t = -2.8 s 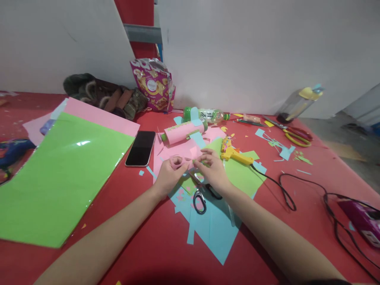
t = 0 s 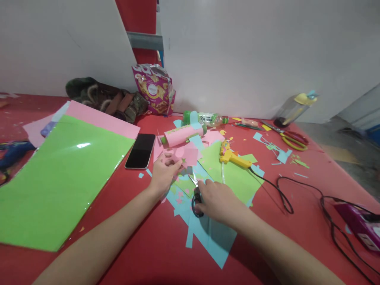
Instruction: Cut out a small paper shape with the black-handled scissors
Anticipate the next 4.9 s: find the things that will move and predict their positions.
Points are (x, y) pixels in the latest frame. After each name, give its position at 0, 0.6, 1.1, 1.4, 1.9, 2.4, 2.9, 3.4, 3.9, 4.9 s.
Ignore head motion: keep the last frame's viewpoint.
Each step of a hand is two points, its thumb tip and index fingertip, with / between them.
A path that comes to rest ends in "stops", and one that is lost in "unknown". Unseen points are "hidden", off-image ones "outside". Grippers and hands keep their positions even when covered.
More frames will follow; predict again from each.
black-handled scissors: (197, 191) (207, 187) (209, 186) (214, 181) (208, 185) (210, 186) (207, 184) (206, 183) (207, 182) (201, 188)
pink paper scrap with cutouts: (188, 157) (187, 152) (191, 139) (191, 139) (194, 150) (199, 155) (198, 154) (197, 154) (197, 154) (190, 153)
left hand: (183, 159)/(173, 157) (181, 156)/(171, 152) (192, 150)/(181, 146) (192, 152)/(183, 149) (193, 158)/(185, 153) (197, 162)/(188, 156) (197, 161)/(187, 157) (196, 161)/(186, 155) (199, 164)/(189, 159) (187, 169)/(181, 161)
right hand: (200, 199)/(199, 189) (216, 193)/(215, 192) (200, 192)/(209, 188) (224, 175)/(212, 188) (214, 189)/(205, 188) (211, 189)/(207, 187) (204, 187)/(207, 189) (200, 189)/(210, 189) (206, 190)/(209, 187) (196, 197)/(209, 195)

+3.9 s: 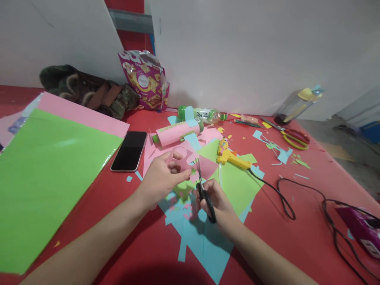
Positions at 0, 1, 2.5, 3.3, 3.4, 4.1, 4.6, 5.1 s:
black-handled scissors: (202, 192) (196, 197) (215, 182) (224, 182) (224, 181) (203, 191) (201, 196) (199, 200)
pink paper scrap with cutouts: (191, 157) (183, 155) (201, 179) (211, 172) (211, 172) (191, 151) (199, 163) (198, 170)
left hand: (193, 169)/(182, 162) (180, 173)/(173, 165) (195, 184)/(193, 173) (208, 184)/(206, 196) (208, 185)/(206, 197) (186, 161)/(180, 171) (190, 177)/(180, 188) (184, 182)/(172, 191)
right hand: (201, 201)/(205, 194) (189, 208)/(205, 203) (201, 193)/(218, 185) (209, 186)/(225, 183) (210, 187)/(226, 183) (202, 202)/(207, 194) (206, 209)/(205, 199) (199, 216)/(205, 203)

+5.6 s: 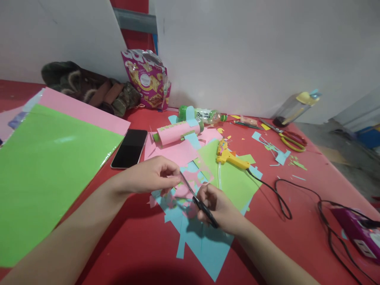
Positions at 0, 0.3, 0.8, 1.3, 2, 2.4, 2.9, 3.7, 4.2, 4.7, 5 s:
black-handled scissors: (198, 201) (201, 192) (206, 189) (209, 187) (214, 184) (212, 185) (208, 189) (219, 182) (219, 182) (204, 192) (201, 196)
pink paper scrap with cutouts: (194, 174) (187, 189) stops
small green and pink paper piece: hidden (184, 176) (195, 195) (198, 193) (201, 189) (201, 191) (197, 195) (205, 185) (205, 185) (192, 164) (192, 169)
left hand: (180, 181)/(167, 189) (185, 180)/(170, 189) (190, 196)/(183, 204) (193, 196)/(187, 205) (199, 192)/(194, 205) (199, 193)/(193, 203) (194, 199)/(189, 206) (205, 187)/(196, 199) (204, 184)/(197, 198) (191, 166)/(183, 177) (191, 170)/(183, 182)
right hand: (192, 216)/(204, 201) (200, 200)/(209, 195) (193, 205)/(210, 189) (195, 199)/(212, 187) (202, 188)/(217, 183) (197, 194)/(214, 184) (196, 199)/(211, 187) (207, 185)/(222, 181) (207, 185)/(222, 181) (205, 199)/(205, 191) (207, 206)/(202, 198)

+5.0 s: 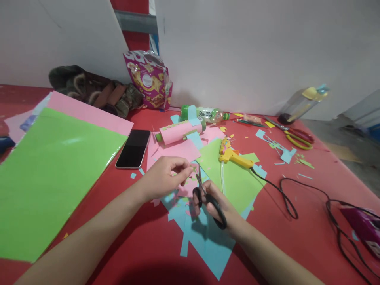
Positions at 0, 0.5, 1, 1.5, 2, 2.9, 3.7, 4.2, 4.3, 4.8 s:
left hand: (193, 170)/(186, 181) (192, 171)/(186, 183) (194, 171)/(187, 183) (194, 170)/(187, 183) (194, 170)/(187, 183) (194, 171)/(186, 183) (193, 172)/(186, 185) (193, 175)/(186, 189) stops
right hand: (210, 205)/(204, 197) (209, 206)/(205, 199) (209, 206)/(206, 200) (211, 208)/(207, 200) (212, 205)/(206, 198) (211, 205)/(207, 201) (210, 209)/(207, 202) (217, 212)/(206, 203) (217, 210)/(207, 203) (214, 211)/(206, 204)

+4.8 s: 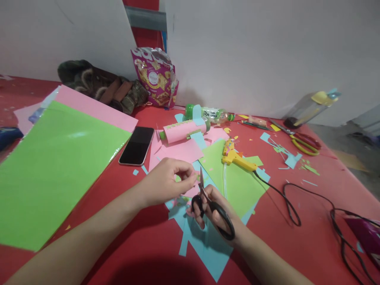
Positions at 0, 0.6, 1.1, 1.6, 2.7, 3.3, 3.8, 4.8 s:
black-handled scissors: (206, 199) (205, 200) (206, 200) (205, 200) (205, 201) (204, 200) (205, 199) (222, 185)
small green and pink paper piece: (197, 176) (198, 176) (198, 177) (198, 177) (196, 178) (197, 179) (198, 178) (208, 188)
left hand: (197, 176)/(187, 190) (197, 177)/(186, 189) (197, 178)/(186, 190) (197, 180)/(186, 192) (195, 179)/(183, 192) (198, 181)/(185, 193) (198, 180)/(187, 193) (206, 189)/(196, 202)
right hand: (216, 214)/(208, 206) (218, 217)/(208, 206) (220, 217)/(208, 206) (219, 220)/(207, 207) (215, 221)/(208, 206) (215, 218)/(207, 206) (213, 216)/(207, 205) (207, 191)/(221, 186)

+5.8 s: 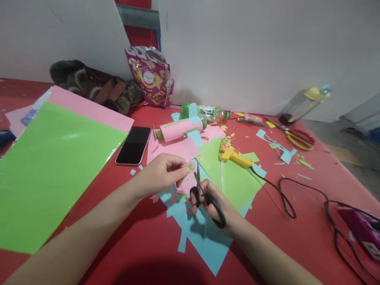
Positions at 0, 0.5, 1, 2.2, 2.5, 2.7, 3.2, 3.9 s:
small green and pink paper piece: (190, 167) (192, 173) (193, 176) (193, 178) (193, 178) (192, 180) (192, 179) (196, 177)
left hand: (191, 170)/(179, 182) (193, 178)/(182, 189) (196, 179)/(183, 191) (196, 181)/(184, 193) (197, 181)/(186, 194) (198, 183)/(183, 195) (195, 181)/(182, 190) (197, 181)/(184, 190)
right hand: (212, 209)/(203, 196) (213, 215)/(205, 196) (216, 217)/(203, 200) (220, 207)/(204, 201) (220, 212)/(205, 200) (218, 215)/(204, 200) (213, 210)/(205, 200) (221, 204)/(206, 202)

